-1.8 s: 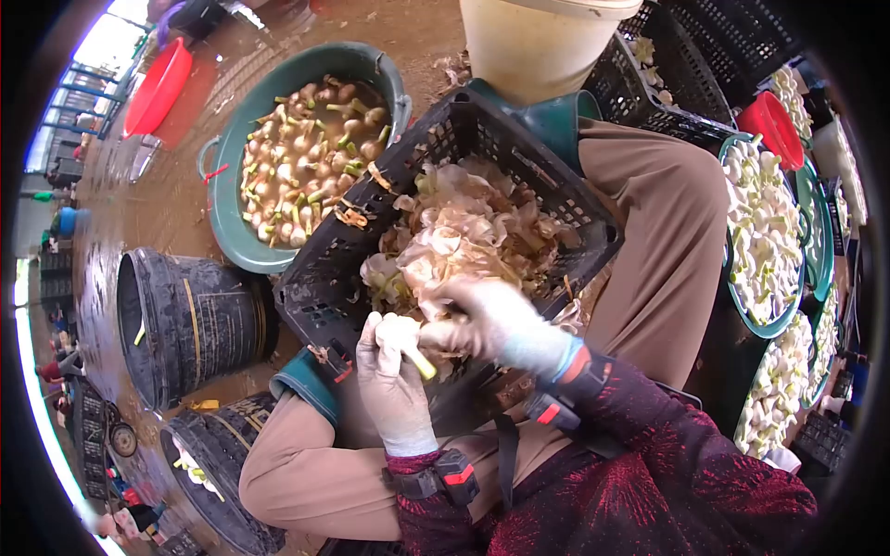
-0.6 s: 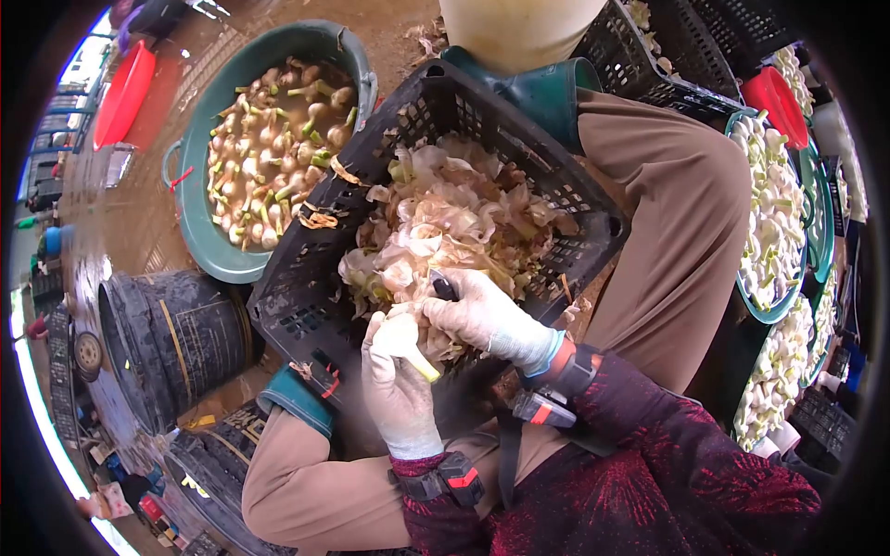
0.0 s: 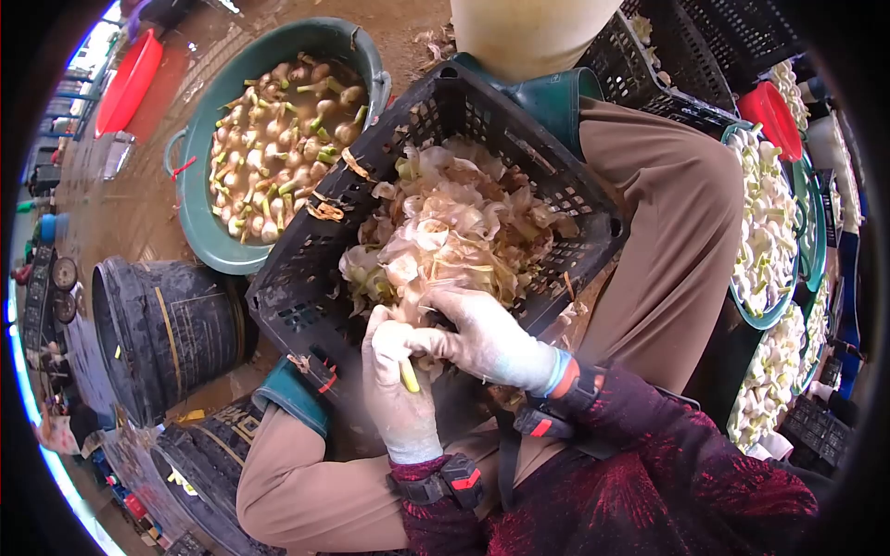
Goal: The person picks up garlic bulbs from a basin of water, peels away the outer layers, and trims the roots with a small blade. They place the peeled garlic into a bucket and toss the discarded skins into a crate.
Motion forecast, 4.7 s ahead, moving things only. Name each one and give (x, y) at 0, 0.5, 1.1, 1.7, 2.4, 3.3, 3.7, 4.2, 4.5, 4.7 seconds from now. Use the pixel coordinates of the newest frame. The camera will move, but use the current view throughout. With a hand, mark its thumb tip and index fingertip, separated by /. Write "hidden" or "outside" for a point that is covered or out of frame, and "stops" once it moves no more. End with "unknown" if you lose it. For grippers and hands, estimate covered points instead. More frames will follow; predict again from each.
small black-handled knife: (439, 320) (449, 264) (437, 325) hidden hidden (436, 329) (432, 317) (435, 319) (438, 298) (451, 285)
garlic bulb with green stem: hidden hidden hidden (272, 147) (394, 330) (399, 350) (395, 348) (390, 344) (402, 326) (408, 314)
left hand: (366, 351)/(374, 313) (354, 351)/(382, 317) (136, 275)/(142, 257) (268, 144)/(267, 140) (397, 335)/(377, 315) (400, 356)/(385, 329) (392, 350)/(379, 323) (365, 362)/(366, 322) (391, 342)/(383, 313) (396, 334)/(393, 306)
right hand: (412, 324)/(422, 302) (424, 277)/(431, 275) (423, 332)/(430, 321) (436, 288)/(444, 288) (437, 339)/(419, 311) (428, 351)/(434, 335) (419, 334)/(421, 323) (419, 352)/(428, 326) (426, 319)/(424, 300) (436, 313)/(431, 300)

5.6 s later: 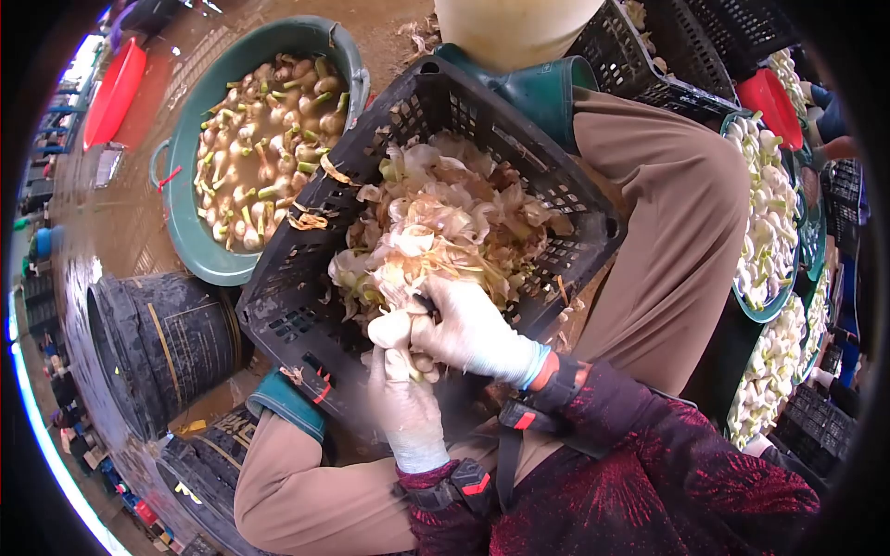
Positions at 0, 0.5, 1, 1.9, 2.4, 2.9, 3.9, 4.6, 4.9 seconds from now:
small black-handled knife: (424, 303) (429, 300) (448, 294) hidden hidden hidden hidden (424, 315) (431, 301)
garlic bulb with green stem: (391, 329) (389, 328) (275, 367) hidden hidden hidden hidden hidden hidden
garlic bulb with green stem: hidden hidden hidden hidden (294, 222) (386, 352) (389, 364) (395, 350) (393, 351)
left hand: (389, 344)/(398, 325) (389, 352)/(384, 335) (278, 394)/(292, 390) (248, 132)/(247, 138) (302, 235)/(284, 212) (391, 359)/(372, 337) (389, 366)/(375, 347) (392, 356)/(384, 331) (376, 365)/(372, 337)
right hand: (416, 321)/(418, 304) (410, 302)/(419, 283) (429, 308)/(437, 295) (401, 291)/(415, 293) (402, 295)/(397, 262) (420, 355)/(405, 331) (420, 354)/(424, 342) (405, 340)/(402, 322) (416, 312)/(416, 298)

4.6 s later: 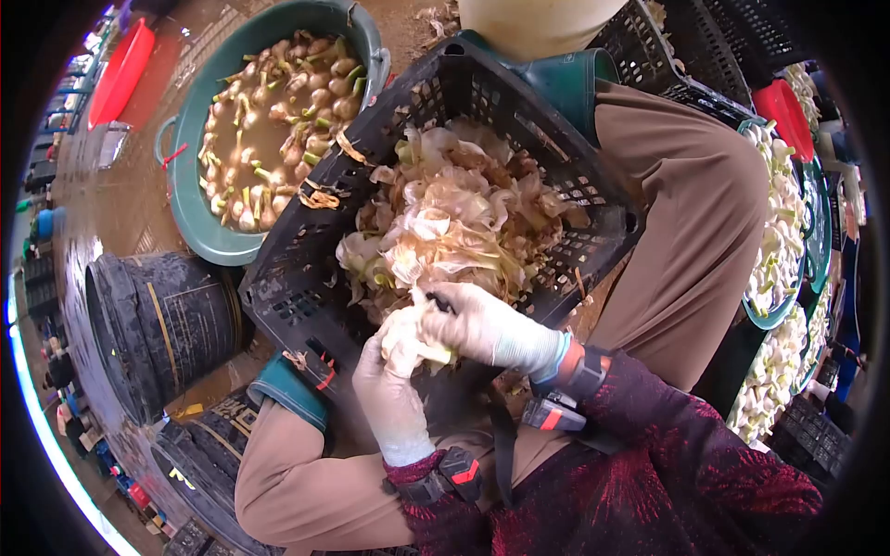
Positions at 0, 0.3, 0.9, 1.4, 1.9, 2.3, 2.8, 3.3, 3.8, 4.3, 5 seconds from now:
small black-handled knife: (439, 302) (447, 288) (436, 325) (436, 319) (444, 271) (470, 253) (448, 317) hidden hidden hidden hidden
garlic bulb with green stem: (407, 336) (405, 337) (385, 340) (395, 342) (394, 320) (382, 334) (94, 372) hidden hidden hidden hidden
garlic bulb with green stem: hidden hidden hidden hidden hidden hidden hidden hidden (245, 150) (387, 353) (390, 357)
left hand: (404, 343)/(396, 317) (387, 352)/(383, 323) (374, 360)/(361, 333) (384, 356)/(369, 328) (391, 348)/(386, 321) (374, 360)/(388, 332) (113, 390)/(114, 359) (226, 161)/(224, 137) (247, 147)/(253, 136) (354, 345)/(389, 336) (350, 353)/(384, 348)
right hand: (419, 327)/(415, 308) (431, 298)/(431, 283) (412, 350)/(423, 328) (421, 341)/(424, 320) (428, 276)/(432, 272) (436, 266)/(447, 262) (429, 325)/(434, 310) (430, 268)/(441, 267) (430, 258)/(431, 255) (427, 366)/(418, 335) (419, 354)/(418, 343)

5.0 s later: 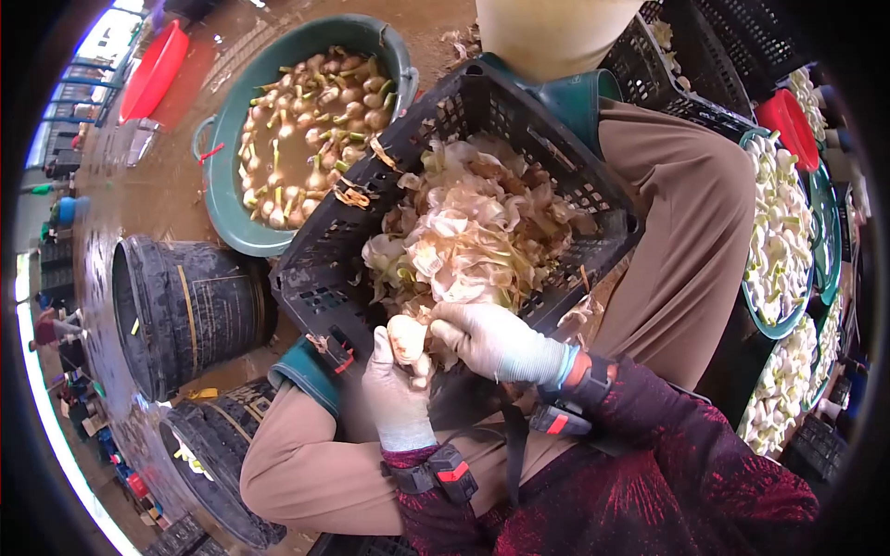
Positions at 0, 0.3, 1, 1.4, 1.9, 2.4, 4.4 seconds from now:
small black-handled knife: hidden (456, 325) (463, 280) (502, 257) (447, 296) (491, 226) hidden
garlic bulb with green stem: (407, 336) (418, 337) (433, 317) (399, 336) (413, 313) (417, 302) hidden
left hand: (371, 331)/(402, 329) (383, 329)/(414, 325) (424, 324)/(419, 298) (381, 353)/(387, 309) (394, 328)/(395, 298) (415, 326)/(408, 307) (323, 142)/(326, 131)
right hand: (434, 332)/(434, 325) (447, 337)/(449, 320) (441, 292)/(440, 285) (491, 265)/(493, 250) (439, 305)/(448, 294) (461, 248)/(463, 245) (448, 257)/(454, 263)

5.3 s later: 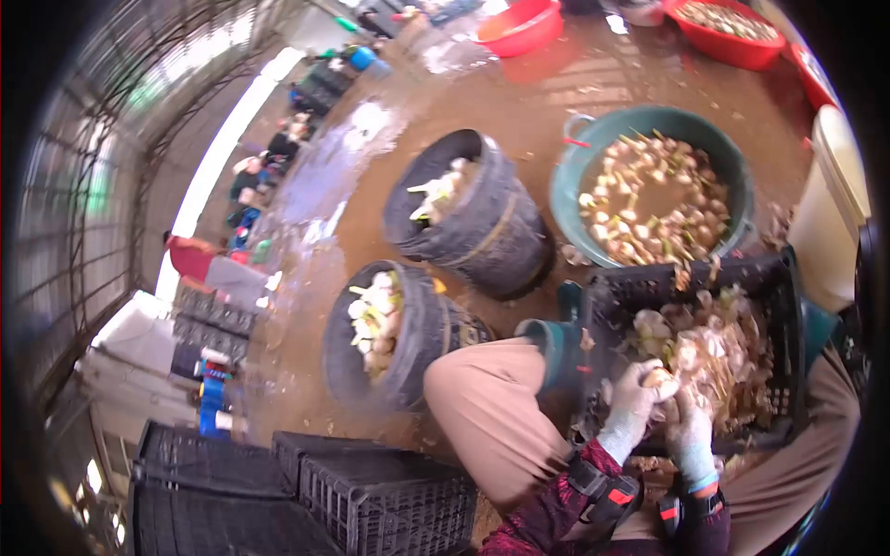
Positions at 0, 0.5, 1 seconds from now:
small black-handled knife: hidden (680, 394) (699, 380)
right hand: (670, 401)/(672, 386) (668, 394)/(675, 387) (691, 383)/(697, 381)

